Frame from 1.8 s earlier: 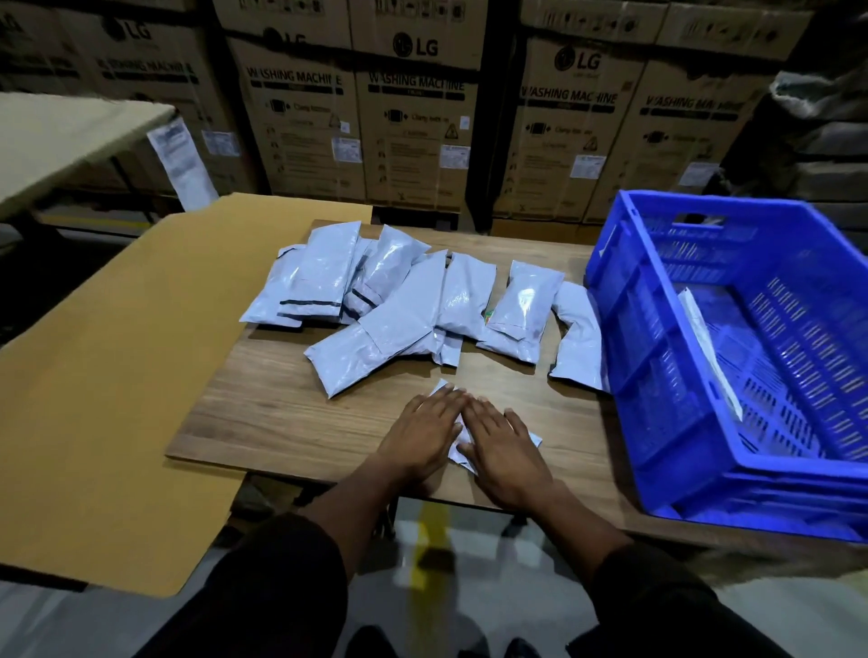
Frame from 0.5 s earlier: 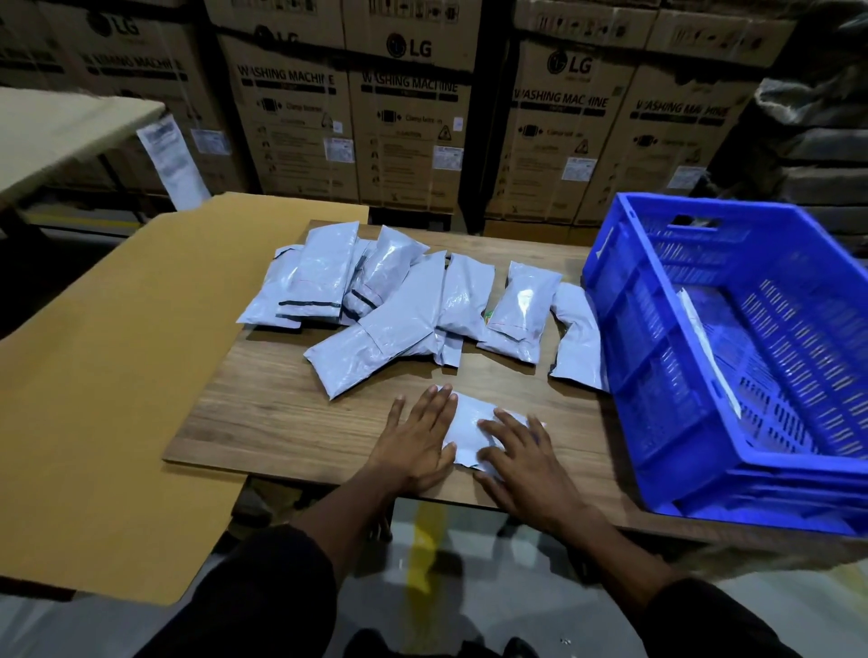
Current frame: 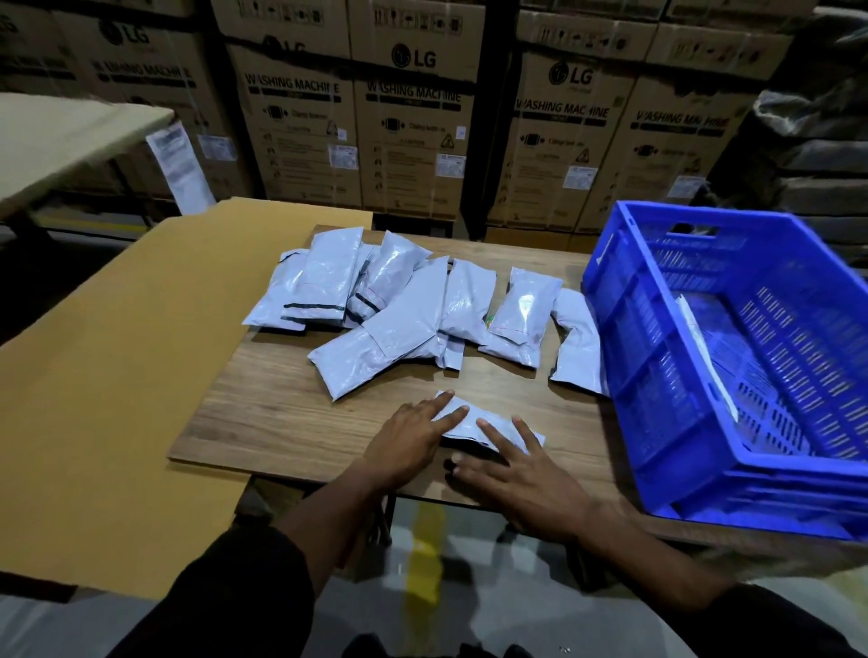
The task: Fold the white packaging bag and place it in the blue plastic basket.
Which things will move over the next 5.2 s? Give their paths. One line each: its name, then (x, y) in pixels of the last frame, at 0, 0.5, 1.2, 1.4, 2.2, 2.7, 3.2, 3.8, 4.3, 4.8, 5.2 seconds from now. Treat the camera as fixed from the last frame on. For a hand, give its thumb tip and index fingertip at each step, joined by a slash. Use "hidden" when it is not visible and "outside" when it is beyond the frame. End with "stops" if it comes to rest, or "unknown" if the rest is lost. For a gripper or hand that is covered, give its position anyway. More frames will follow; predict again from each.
white packaging bag: (486, 426) (524, 353) (829, 275) (783, 342) (723, 365) (731, 365) stops
white packaging bag: (522, 316) (522, 316) (522, 316) (522, 316) (522, 316) (522, 316) (521, 314) (516, 420) (477, 434) (480, 446) (480, 448)
left hand: (430, 436)/(464, 404) (475, 429)/(460, 381) (545, 449)/(527, 431) (544, 446)/(525, 428) (543, 445)/(527, 423) (525, 453)/(515, 432) (458, 420)/(453, 399) (443, 433)/(434, 412) (464, 431)/(458, 402) (458, 447)/(454, 413) (459, 449)/(454, 414)
right hand: (503, 488)/(466, 473) (542, 401)/(516, 380) (814, 302)/(805, 275) (786, 364)/(767, 354) (717, 381)/(696, 338) (684, 257)/(691, 231) (498, 359)/(512, 329) (494, 396)/(528, 378) (463, 450)/(448, 402) (478, 455)/(479, 416) (476, 454)/(476, 414)

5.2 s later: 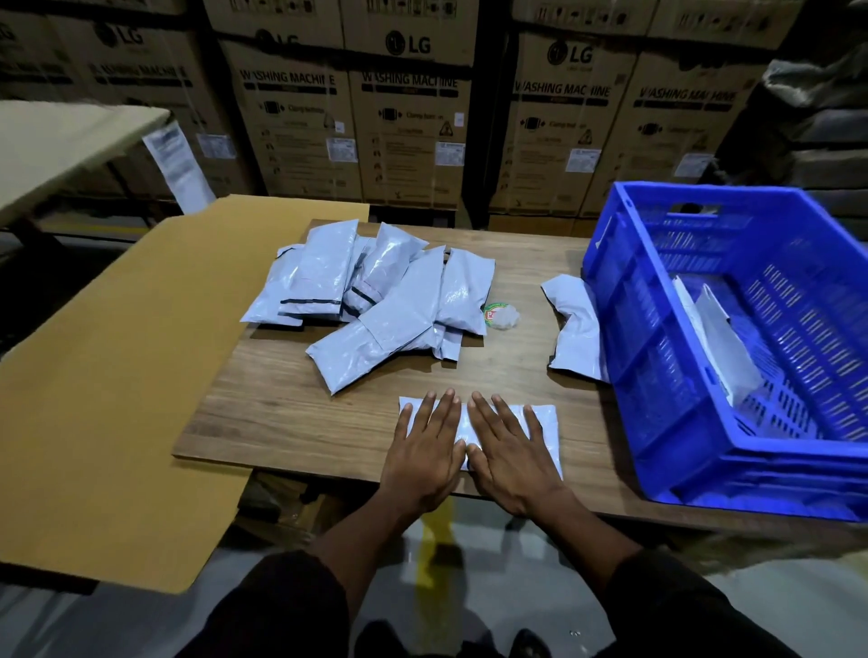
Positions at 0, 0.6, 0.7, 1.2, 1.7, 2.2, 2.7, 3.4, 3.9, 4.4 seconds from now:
left hand: (457, 439)/(452, 404) (457, 443)/(454, 407) (457, 443)/(452, 409) (456, 434)/(441, 407) (488, 440)/(485, 410) (462, 438)/(464, 406) (455, 438)/(442, 410) (457, 442)/(447, 407) (469, 449)/(464, 414) (478, 453)/(470, 413)
right hand: (474, 444)/(474, 404) (472, 446)/(474, 410) (472, 446)/(472, 409) (491, 439)/(499, 407) (502, 446)/(505, 417) (499, 450)/(502, 415) (475, 449)/(473, 420) (472, 452)/(475, 423) (487, 469)/(490, 427) (487, 465)/(491, 425)

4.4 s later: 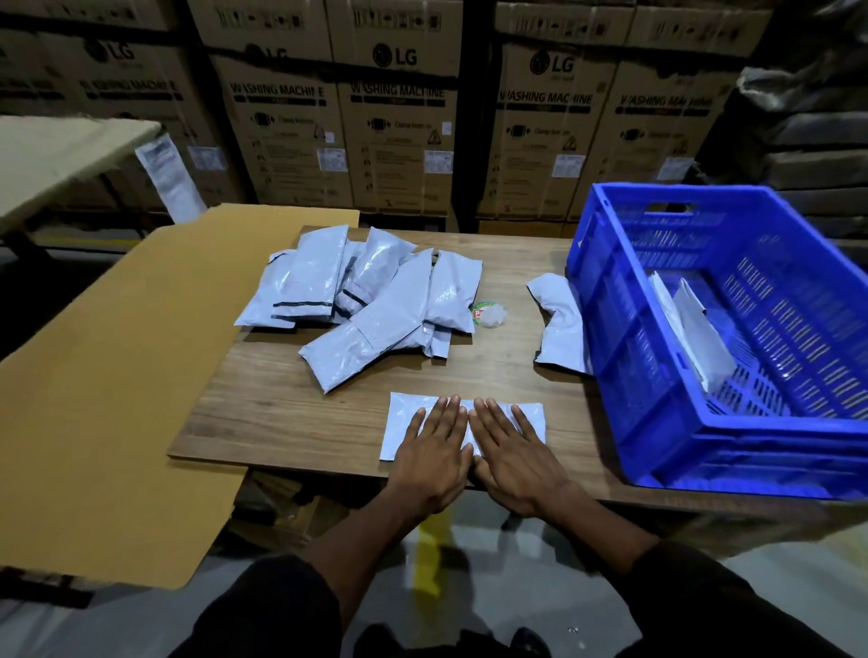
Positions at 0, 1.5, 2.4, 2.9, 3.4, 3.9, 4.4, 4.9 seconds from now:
white packaging bag: (464, 430) (463, 431) (458, 411) (475, 431) (468, 422) stops
left hand: (467, 444)/(460, 407) (446, 439)/(438, 404) (410, 428)/(424, 391) (431, 433)/(428, 400) (461, 410)/(454, 390) (451, 423)/(456, 397) (450, 423)/(455, 397) (451, 432)/(438, 401)
right hand: (477, 456)/(480, 418) (477, 451)/(484, 405) (481, 449)/(471, 447) (516, 407)/(492, 406) (467, 447)/(463, 397) (469, 433)/(467, 401) (479, 424)/(488, 393) (487, 428)/(502, 395)

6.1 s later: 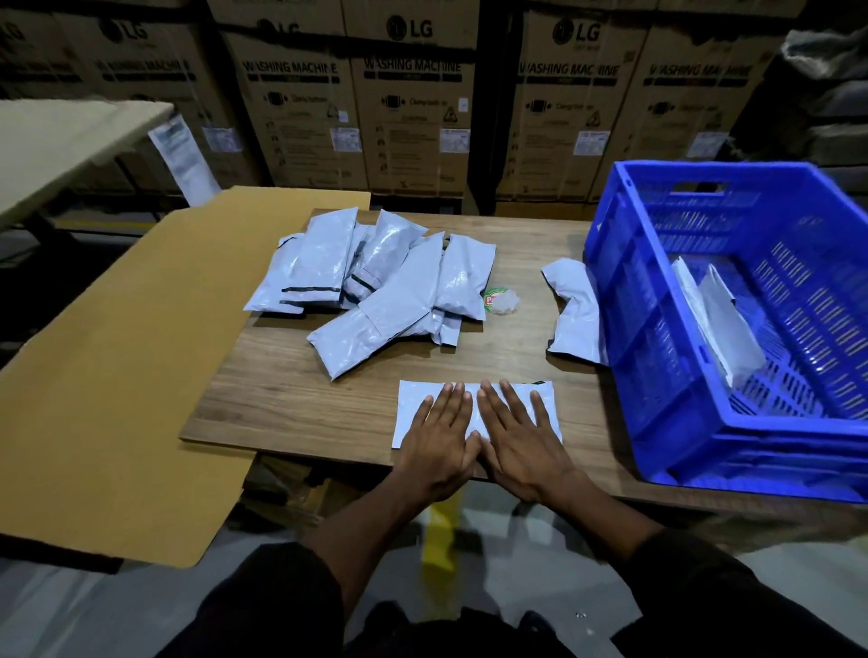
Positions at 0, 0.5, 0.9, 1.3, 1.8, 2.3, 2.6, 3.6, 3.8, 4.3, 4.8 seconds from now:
white packaging bag: (477, 415) (476, 416) (475, 416) (475, 415) (477, 415) (483, 403) (483, 400) (834, 252) (776, 324) (748, 329) (743, 331)
left hand: (472, 435)/(463, 403) (485, 429)/(462, 389) (463, 410)/(450, 386) (470, 426)/(454, 393) (467, 432)/(454, 394) (421, 425)/(445, 393) (421, 414)/(451, 379) (543, 409)/(523, 393) (542, 408)/(522, 388) (542, 408)/(521, 385) (531, 412)/(518, 388)
right hand: (480, 432)/(484, 395) (481, 454)/(485, 414) (484, 421)/(478, 399) (494, 418)/(502, 385) (482, 442)/(491, 390) (508, 460)/(479, 407) (500, 448)/(484, 439) (844, 291)/(811, 251) (782, 356)/(741, 315) (747, 357)/(735, 291) (740, 264)/(757, 240)

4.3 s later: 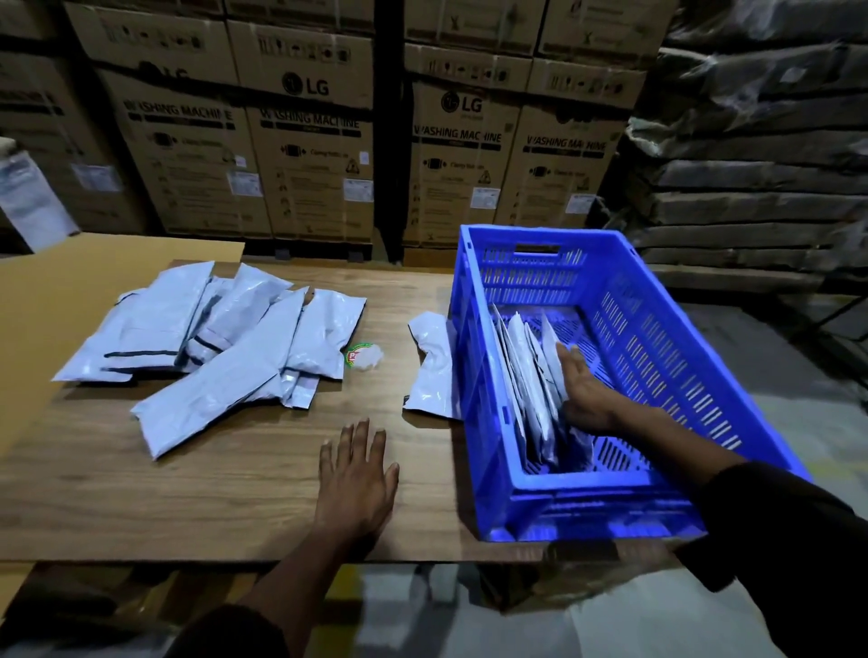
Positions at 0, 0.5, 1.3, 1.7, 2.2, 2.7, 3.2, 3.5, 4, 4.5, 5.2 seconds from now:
white packaging bag: (434, 364) (434, 364) (420, 361) (379, 469) (316, 494) (328, 502) (330, 503) (320, 502) (325, 506) (329, 505) (319, 505)
left hand: (392, 471)/(377, 446) (380, 477)/(373, 449) (316, 487)/(321, 448) (310, 507)/(314, 445) (313, 499)/(304, 463) (313, 517)/(311, 470) (313, 522)/(311, 469) (289, 476)/(298, 462) (299, 499)/(303, 467) (296, 522)/(289, 473) (294, 512)/(294, 479)
right hand: (571, 407)/(559, 345) (546, 325)/(560, 302) (403, 397)/(414, 359) (378, 522)/(375, 443) (311, 512)/(333, 458) (342, 519)/(352, 463) (356, 524)/(361, 468) (322, 506)/(339, 473) (309, 518)/(322, 479) (342, 522)/(369, 467) (316, 529)/(332, 474)

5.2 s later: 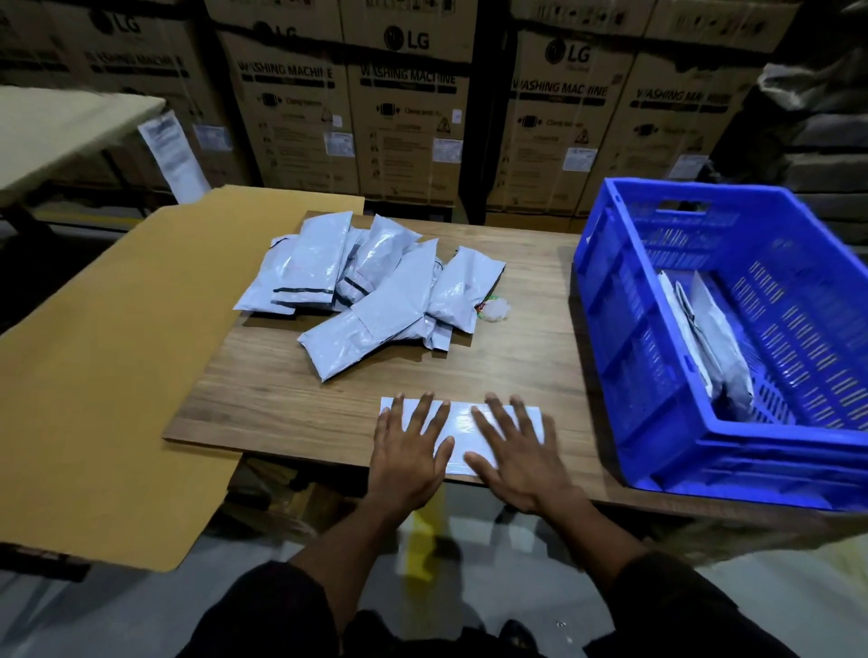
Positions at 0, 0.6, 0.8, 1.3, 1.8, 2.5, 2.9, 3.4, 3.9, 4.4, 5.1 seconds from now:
white packaging bag: (462, 437) (459, 421) (450, 406) (437, 380) (462, 428) (461, 421) (460, 425) (461, 426) (463, 425) (458, 424) (458, 413)
left hand: (448, 438)/(441, 411) (456, 445)/(435, 390) (425, 434)/(428, 420) (422, 394)/(416, 350) (447, 435)/(434, 414) (467, 408)/(459, 383) (458, 419)/(458, 397) (452, 433)/(447, 401) (436, 408)/(416, 378) (440, 429)/(435, 402) (437, 453)/(421, 412)
right hand: (471, 454)/(478, 409) (483, 452)/(488, 451) (485, 449)/(481, 441) (483, 423)/(461, 415) (495, 398)/(482, 380) (469, 444)/(454, 403) (457, 449)/(462, 403) (476, 442)/(488, 412) (480, 439)/(500, 399) (461, 440)/(469, 402) (475, 443)/(484, 443)

